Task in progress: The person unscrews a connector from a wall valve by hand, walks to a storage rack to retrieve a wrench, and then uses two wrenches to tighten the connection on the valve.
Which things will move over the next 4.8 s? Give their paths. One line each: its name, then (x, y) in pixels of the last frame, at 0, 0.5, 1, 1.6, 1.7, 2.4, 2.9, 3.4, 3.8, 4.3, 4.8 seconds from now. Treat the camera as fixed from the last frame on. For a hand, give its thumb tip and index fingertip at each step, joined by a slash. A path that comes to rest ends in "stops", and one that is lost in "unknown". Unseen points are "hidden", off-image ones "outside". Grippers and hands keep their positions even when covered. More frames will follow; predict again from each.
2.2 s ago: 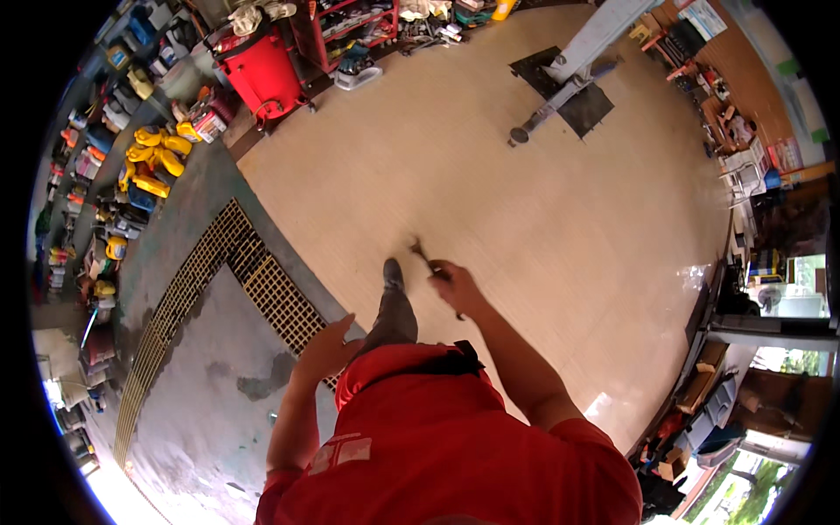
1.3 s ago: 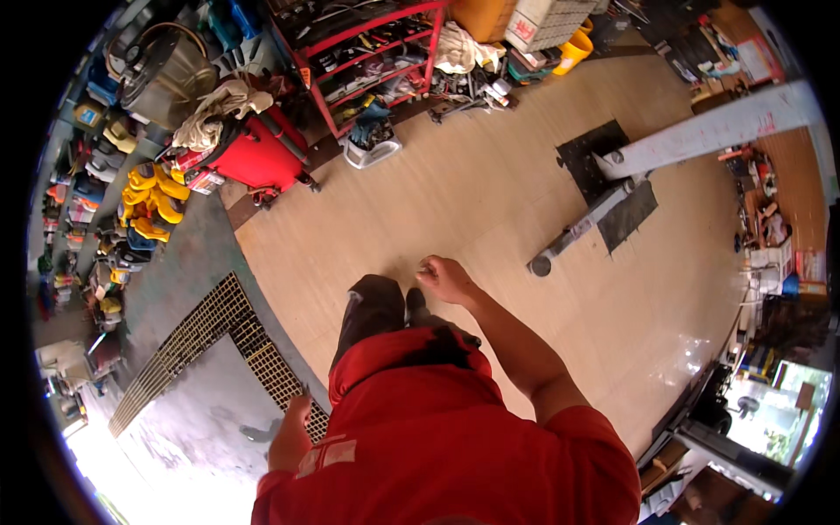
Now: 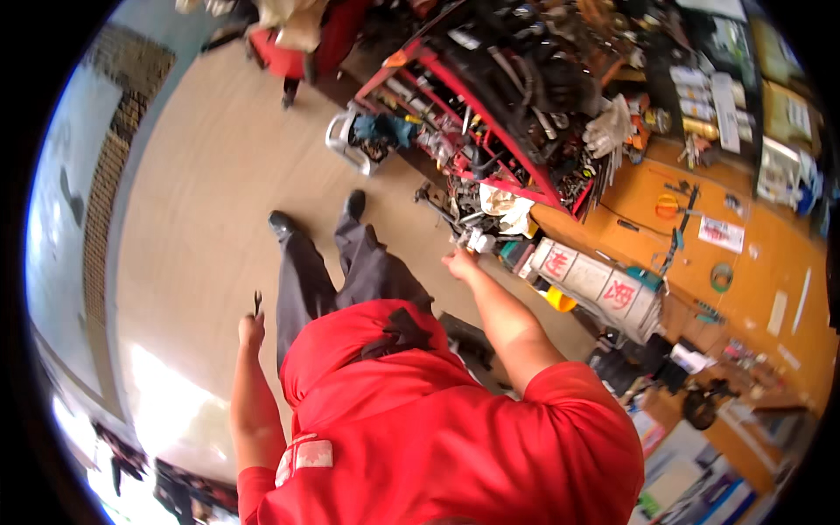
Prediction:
double open-end wrench: (256, 319) (336, 296) (348, 297) (346, 298) (346, 299) (305, 355) (193, 361) (212, 407) (139, 397) (86, 394) (75, 391)
large adjustable wrench: hidden hidden hidden hidden hidden (457, 209) (116, 324) (59, 381) hidden hidden hidden
left hand: (261, 310)/(259, 321) (339, 293)/(334, 293) (351, 293)/(346, 291) (349, 294)/(344, 294) (350, 296)/(346, 297) (306, 352)/(308, 354) (191, 359)/(194, 358) (209, 402)/(215, 402) (136, 397)/(142, 396) (84, 392)/(88, 392) (74, 390)/(77, 391)
right hand: (443, 259)/(452, 258) (481, 174)/(505, 162) (469, 123)/(498, 110) (518, 111)/(510, 114) (521, 111)/(516, 115) (453, 217)/(456, 229) (133, 342)/(125, 328) (62, 383)/(64, 386) unknown

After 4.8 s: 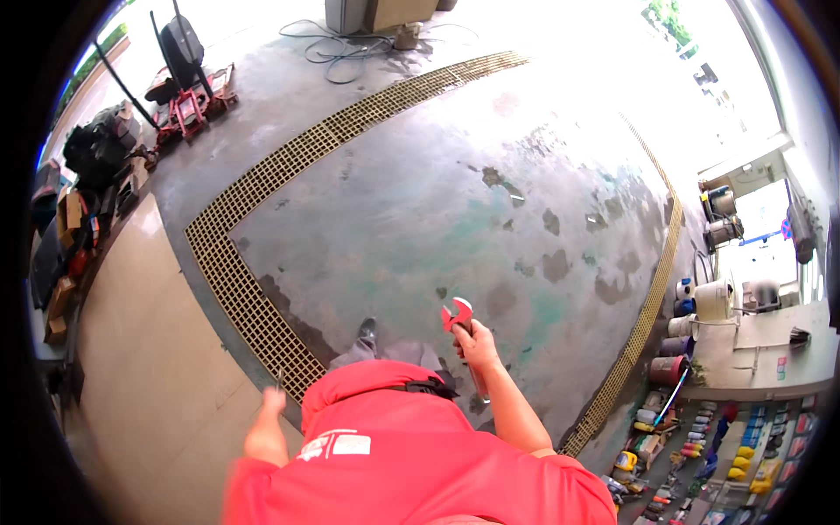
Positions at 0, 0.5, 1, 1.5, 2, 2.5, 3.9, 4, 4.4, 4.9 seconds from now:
double open-end wrench: (278, 388) (360, 163) (339, 164) (393, 23) (381, 51) outside outside stops
large adjustable wrench: (469, 345) (507, 179) (488, 63) (484, 20) outside outside outside stops
left hand: (282, 393)/(279, 397) (364, 163)/(358, 168) (344, 161)/(338, 170) (397, 23)/(393, 28) (385, 49)/(381, 54) outside outside stops
right hand: (456, 327)/(457, 330) (497, 168)/(499, 173) (479, 57)/(481, 61) (476, 17)/(478, 21) outside outside outside stops

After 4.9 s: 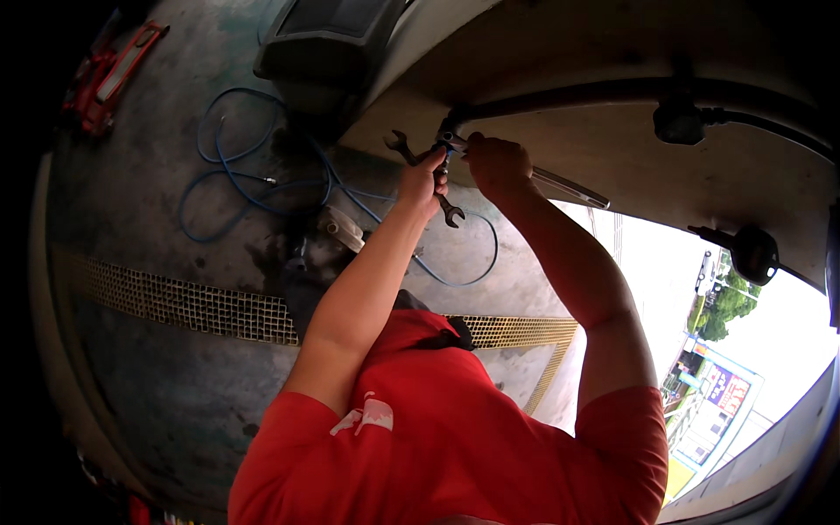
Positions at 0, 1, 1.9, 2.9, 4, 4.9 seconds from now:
double open-end wrench: (424, 179) (410, 152) (413, 152) (413, 162) (440, 175) (389, 182)
large adjustable wrench: (522, 169) (469, 177) (459, 172) (484, 193) (546, 178) (443, 168)
blue two-way air hose connector: (445, 150) (431, 147) (430, 149) (439, 148) (451, 152) (424, 148)
left hand: (443, 150)/(438, 158) (443, 153)/(422, 146) (440, 150)/(415, 144) (434, 153)/(421, 154) (442, 142)/(454, 155) (397, 132)/(406, 153)
right hand: (465, 157)/(481, 150) (441, 161)/(451, 152) (435, 157)/(446, 148) (473, 188)/(477, 182) (487, 157)/(504, 157) (415, 152)/(428, 148)

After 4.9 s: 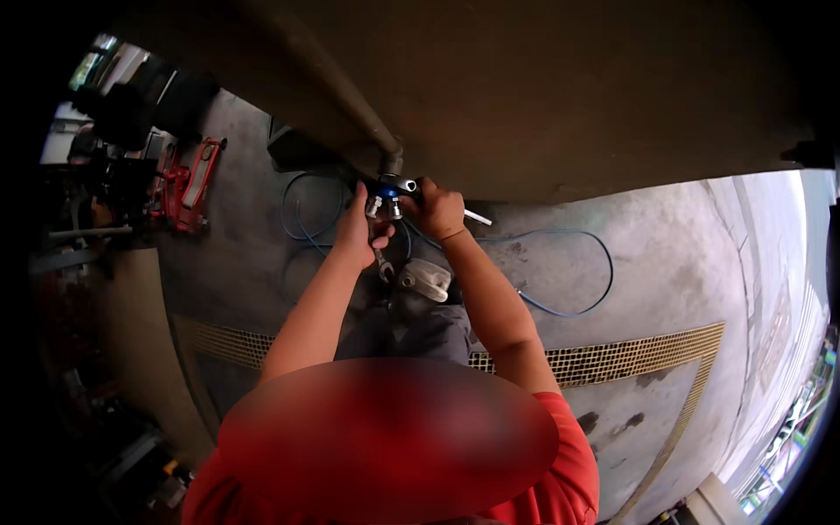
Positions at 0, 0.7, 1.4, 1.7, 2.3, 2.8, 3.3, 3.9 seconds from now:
double open-end wrench: (373, 239) (368, 177) (357, 175) (359, 169) (358, 176) (392, 209) (411, 196) (409, 200)
large adjustable wrench: (442, 203) (433, 200) (391, 201) (413, 201) (470, 212) (486, 169) (457, 136) (481, 175)
blue two-way air hose connector: (386, 196) (406, 196) (397, 195) (394, 194) (394, 194) (388, 199) (393, 198) (400, 198)
left hand: (362, 189)/(384, 205) (379, 158)/(390, 151) (372, 161)/(380, 146) (378, 159)/(383, 146) (371, 157)/(386, 146) (375, 173)/(399, 179) (399, 165)/(417, 178) (396, 160)/(419, 175)
right hand: (400, 199)/(419, 189) (395, 202)/(416, 191) (371, 203)/(381, 193) (395, 203)/(403, 193) (435, 205)/(448, 200) (418, 208)/(423, 202) (426, 197)/(427, 178) (422, 195)/(430, 183)

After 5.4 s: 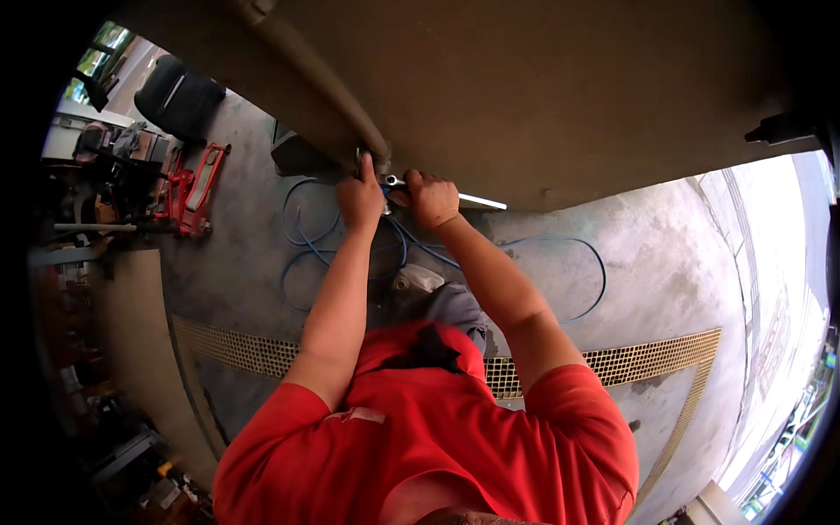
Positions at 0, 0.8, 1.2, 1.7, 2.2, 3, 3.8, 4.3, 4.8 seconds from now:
double open-end wrench: (361, 186) (356, 202) (360, 200) (357, 198) (371, 198) (339, 303) (333, 429) (353, 473) (350, 469)
large adjustable wrench: (444, 193) (440, 192) (438, 194) (466, 185) (525, 322) (513, 308) (490, 343) (471, 332) (395, 312)
left hand: (369, 153)/(369, 179) (365, 179)/(373, 192) (392, 196)/(385, 195) (388, 190)/(378, 193) (401, 189)/(390, 190) (341, 297)/(349, 314) (328, 416)/(342, 425) (344, 458)/(358, 464) (342, 458)/(353, 465)
right hand: (394, 194)/(411, 183) (391, 198)/(410, 186) (397, 201)/(407, 186) (424, 190)/(434, 178) (510, 318)/(519, 321) (498, 312)/(511, 311) (486, 351)/(488, 353) (470, 335)/(471, 338) (401, 319)/(406, 323)

